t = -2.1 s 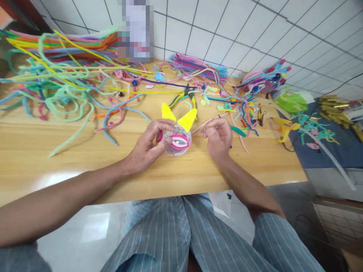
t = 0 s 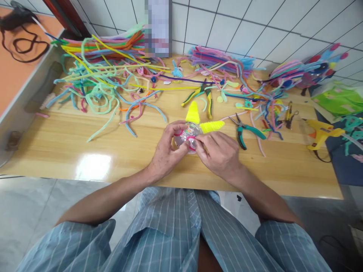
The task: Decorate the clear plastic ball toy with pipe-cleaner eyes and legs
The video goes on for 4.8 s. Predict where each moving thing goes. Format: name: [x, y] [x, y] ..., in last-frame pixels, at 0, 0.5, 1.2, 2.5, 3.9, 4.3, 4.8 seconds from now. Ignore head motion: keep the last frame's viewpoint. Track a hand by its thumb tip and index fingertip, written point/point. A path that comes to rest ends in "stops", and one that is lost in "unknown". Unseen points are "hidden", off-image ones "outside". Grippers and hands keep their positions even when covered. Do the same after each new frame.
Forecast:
clear plastic ball toy with yellow ears and pink eyes: [190, 137] [194, 135] [195, 135] [190, 131] stops
left hand: [189, 142]/[188, 129] [194, 139]/[196, 125] [196, 138]/[197, 124] [187, 126]/[181, 120] [183, 130]/[187, 128] [183, 131]/[192, 127] [181, 134]/[194, 129]
right hand: [196, 140]/[197, 144] [203, 138]/[196, 138] [252, 132]/[250, 130] [233, 150]/[231, 147] [195, 138]/[194, 123] [196, 139]/[192, 125] [196, 140]/[191, 130]

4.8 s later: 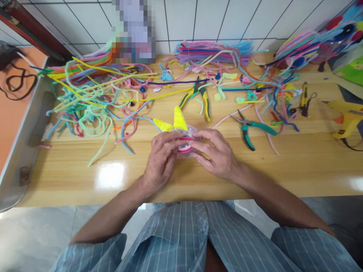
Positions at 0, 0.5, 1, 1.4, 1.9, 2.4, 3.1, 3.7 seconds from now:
left hand: [175, 149]/[188, 143] [176, 149]/[187, 143] [177, 148]/[183, 145] [177, 149]/[185, 145] [178, 150]/[189, 143] [178, 144]/[180, 142] [178, 146]/[177, 143] [176, 147]/[183, 140]

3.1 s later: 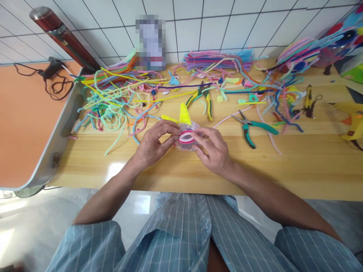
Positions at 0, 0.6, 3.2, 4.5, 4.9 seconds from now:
yellow hot glue gun: hidden hidden hidden [205, 152] [207, 142]

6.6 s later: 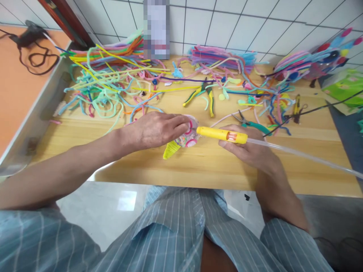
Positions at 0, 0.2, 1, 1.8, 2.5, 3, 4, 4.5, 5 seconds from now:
yellow hot glue gun: [223, 135] [224, 135] [218, 139] [217, 143] [217, 143] [217, 143] [220, 143] [298, 103] [334, 121]
left hand: [177, 128]/[187, 127] [178, 124]/[186, 124] [182, 126]/[187, 125] [183, 128]/[189, 126] [187, 131]/[190, 127] [187, 132]/[189, 127] [188, 132]/[190, 127] [182, 129]/[190, 128] [181, 135]/[199, 127]
right hand: [219, 140]/[217, 137] [219, 141]/[217, 137] [217, 142]/[213, 135] [220, 145]/[210, 138] [220, 145]/[210, 138] [220, 145]/[210, 136] [222, 146]/[212, 137] [280, 114]/[277, 114] [324, 118]/[318, 120]

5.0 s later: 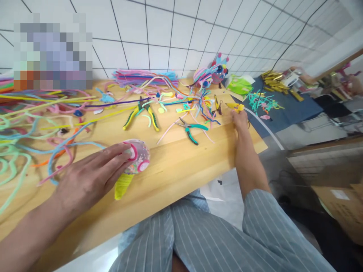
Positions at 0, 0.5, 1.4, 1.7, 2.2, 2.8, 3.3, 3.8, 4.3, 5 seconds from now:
clear plastic ball toy with yellow ears and pink eyes: [135, 156] [135, 157] [128, 159] [129, 159] [129, 159] [128, 159] [128, 159] [127, 160] [127, 160] [122, 164]
left hand: [124, 164]/[137, 150] [129, 165]/[132, 159] [128, 167]/[131, 160] [128, 167]/[132, 160] [128, 168]/[129, 161] [128, 167]/[128, 162] [128, 169]/[130, 161] [129, 169]/[126, 160] [126, 169]/[127, 160] [110, 165]/[118, 156]
right hand: [231, 107]/[230, 109] [206, 127]/[208, 120] [139, 163]/[128, 160] [141, 163]/[132, 160] [140, 170]/[136, 167] [140, 170]/[136, 164] [140, 173]/[128, 162] [137, 173]/[126, 163] [137, 172]/[125, 163] [136, 175]/[124, 169]

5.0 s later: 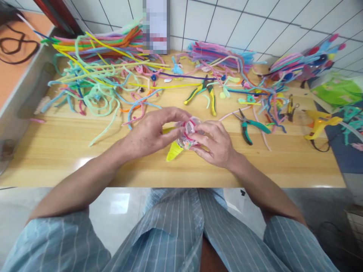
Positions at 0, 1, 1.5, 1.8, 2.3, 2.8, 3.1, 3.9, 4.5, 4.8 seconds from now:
left hand: [186, 129]/[190, 124] [186, 131]/[188, 132] [190, 133]/[188, 133] [189, 134]/[190, 133] [190, 135]/[189, 133] [192, 135]/[189, 132] [189, 133]/[189, 129] stops
right hand: [191, 148]/[187, 138] [190, 148]/[186, 137] [190, 149]/[190, 133] [189, 148]/[191, 133] [189, 149]/[190, 136] [189, 147]/[190, 137] [190, 147]/[189, 135] [192, 146]/[188, 132] [191, 147]/[190, 131] [191, 146]/[190, 136]

